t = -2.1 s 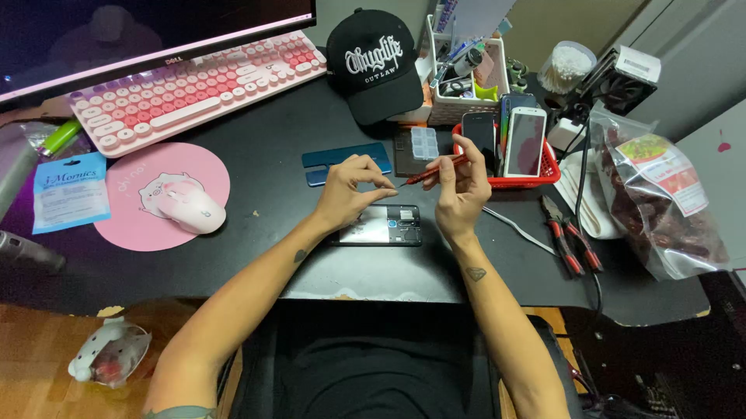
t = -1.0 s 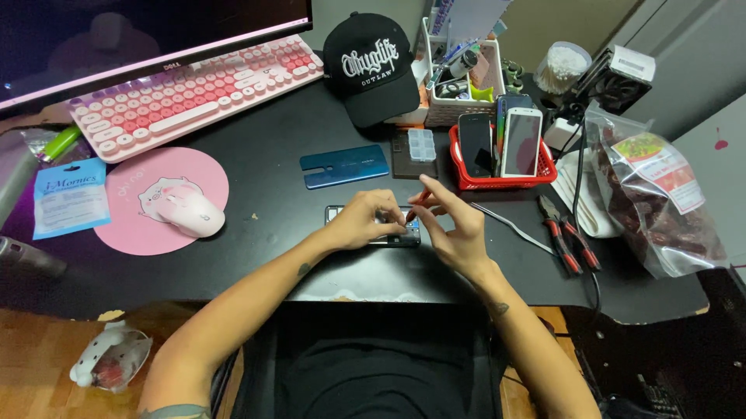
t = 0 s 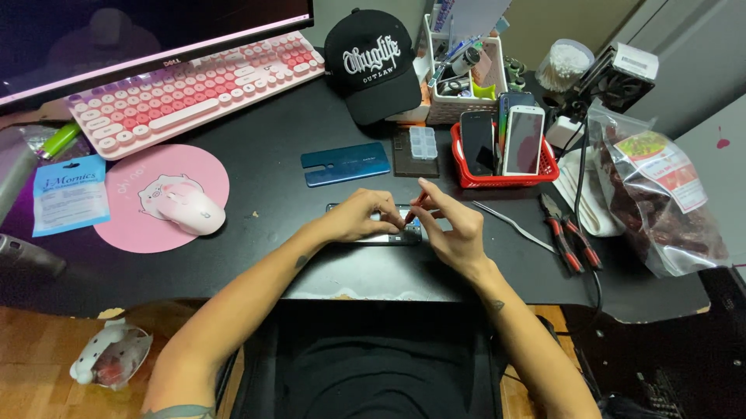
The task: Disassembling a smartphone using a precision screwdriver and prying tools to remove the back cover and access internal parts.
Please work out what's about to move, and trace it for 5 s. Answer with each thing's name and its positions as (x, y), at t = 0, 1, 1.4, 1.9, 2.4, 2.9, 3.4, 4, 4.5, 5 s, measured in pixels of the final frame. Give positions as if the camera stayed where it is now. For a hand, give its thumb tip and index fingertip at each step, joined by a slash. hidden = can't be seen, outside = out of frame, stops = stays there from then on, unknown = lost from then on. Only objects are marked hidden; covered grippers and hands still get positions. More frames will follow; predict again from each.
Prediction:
left hand: (397, 233)/(403, 228) (393, 251)/(391, 198) (392, 250)/(387, 202) (392, 250)/(384, 207) stops
right hand: (415, 207)/(422, 180) (404, 217)/(412, 184) (408, 221)/(417, 177) (405, 224)/(413, 180) (405, 224)/(411, 182) (401, 223)/(404, 186) (403, 222)/(410, 185) (408, 218)/(416, 183) (408, 218)/(409, 178) (405, 219)/(402, 187)

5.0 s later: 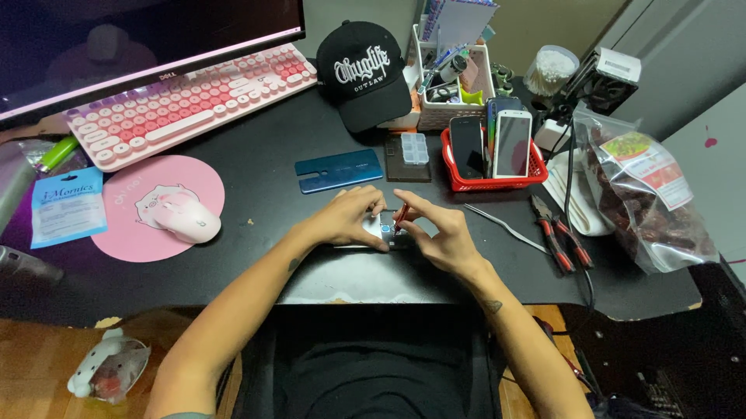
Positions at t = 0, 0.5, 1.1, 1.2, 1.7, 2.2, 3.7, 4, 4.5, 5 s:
red precision screwdriver: (400, 214) (424, 184) (414, 152) (414, 152) (411, 153) (408, 155) (393, 170) (396, 171) (397, 173) (410, 213)
left hand: (385, 255)/(374, 216) (385, 254)/(371, 218) (385, 256)/(371, 223) (386, 254)/(374, 220) (373, 207)/(378, 191) (371, 206)/(375, 194) (371, 195)/(372, 195) (371, 196)/(372, 195) (376, 197)/(378, 197) (398, 241)/(396, 235)
right hand: (398, 222)/(394, 190) (412, 191)/(432, 150) (413, 156)/(418, 122) (413, 156)/(423, 121) (412, 154)/(421, 122) (408, 156)/(415, 125) (396, 167)/(405, 137) (400, 168)/(411, 138) (401, 172)/(408, 141) (412, 212)/(413, 183)

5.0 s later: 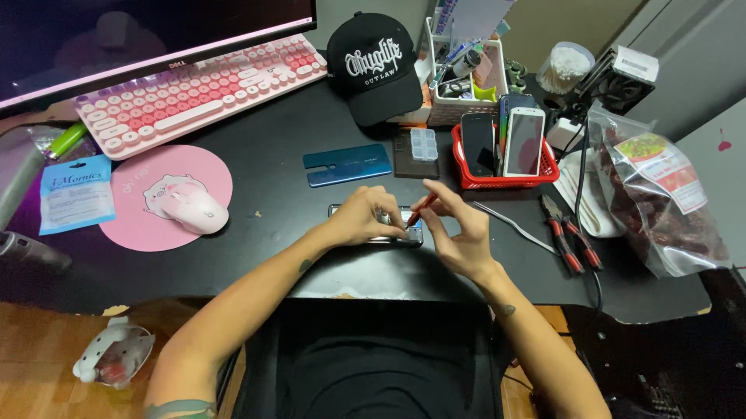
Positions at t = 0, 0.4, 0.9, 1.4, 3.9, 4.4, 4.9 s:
left hand: (406, 238)/(404, 232) (410, 246)/(410, 239) (409, 251)/(407, 238) (402, 255)/(401, 225) unknown
right hand: (422, 209)/(425, 180) (419, 220)/(415, 194) (420, 218)/(419, 193) (417, 221)/(419, 197) (408, 229)/(413, 202) (414, 229)/(417, 196) (412, 223)/(413, 199)

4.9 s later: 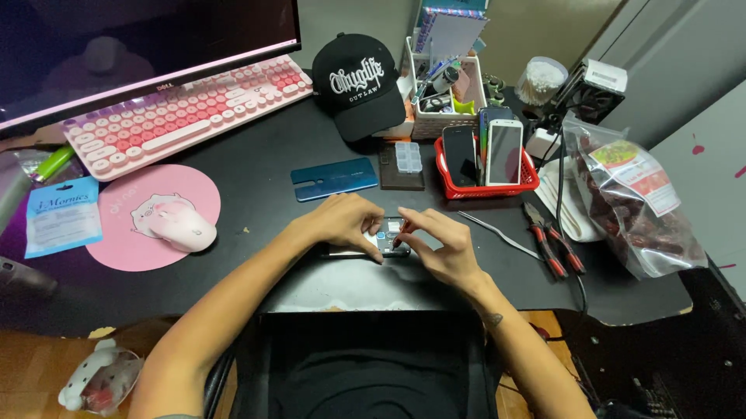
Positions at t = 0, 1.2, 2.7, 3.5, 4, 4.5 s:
red precision screwdriver: (402, 234) (400, 228) (399, 228) (403, 230) (440, 208) (433, 214)
left hand: (381, 264)/(369, 232) (380, 261)/(371, 231) (380, 259)/(372, 230) (379, 262)/(372, 224) (392, 264)/(382, 222) (393, 264)/(385, 215)
right hand: (400, 234)/(399, 211) (400, 238)/(395, 204) (399, 243)/(394, 204) (392, 242)/(398, 206) (432, 212)/(456, 175) (424, 222)/(449, 183)

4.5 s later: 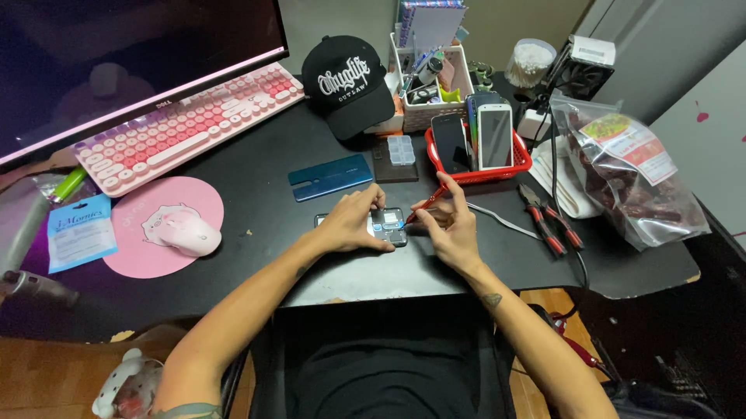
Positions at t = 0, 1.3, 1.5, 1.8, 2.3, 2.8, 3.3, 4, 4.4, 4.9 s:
curved metal tweezers: (499, 219) (499, 219) (499, 219) (499, 219) (499, 219) (495, 216) (480, 223) (457, 233) stops
left hand: (391, 255)/(380, 208) (392, 253)/(374, 221) stops
right hand: (418, 212)/(439, 172) (422, 215)/(434, 208) (425, 215)/(436, 210) (426, 209)/(437, 206) (427, 218)/(428, 216) (468, 202)/(469, 198) (478, 203)/(475, 197) (427, 234)/(433, 240) (425, 237)/(433, 242) (430, 240)/(431, 244)

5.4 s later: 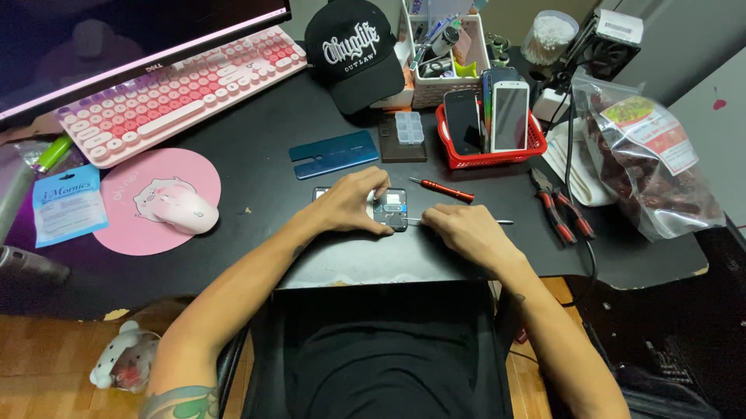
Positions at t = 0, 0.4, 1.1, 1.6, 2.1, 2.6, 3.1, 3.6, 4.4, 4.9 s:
opened smartphone with exposed internals: (360, 208) (360, 208) (360, 208) (361, 210) (357, 207) (376, 226) (384, 229) (382, 229) (387, 235) (392, 235)
left hand: (390, 235)/(376, 197) (389, 236)/(377, 197) (390, 236)/(376, 196) (392, 237)/(378, 197) (386, 238)/(377, 194) (402, 198)/(378, 154) (393, 189)/(395, 179) (397, 191)/(399, 183) (384, 191)/(394, 186) (381, 190)/(396, 186)
right hand: (430, 222)/(432, 225) (429, 221)/(435, 227) (426, 219)/(431, 225) (429, 218)/(434, 221) (439, 200)/(436, 199) (410, 207)/(399, 199) (403, 222)/(395, 216) (404, 224)/(396, 220) (408, 220)/(396, 222) (410, 217)/(398, 221)

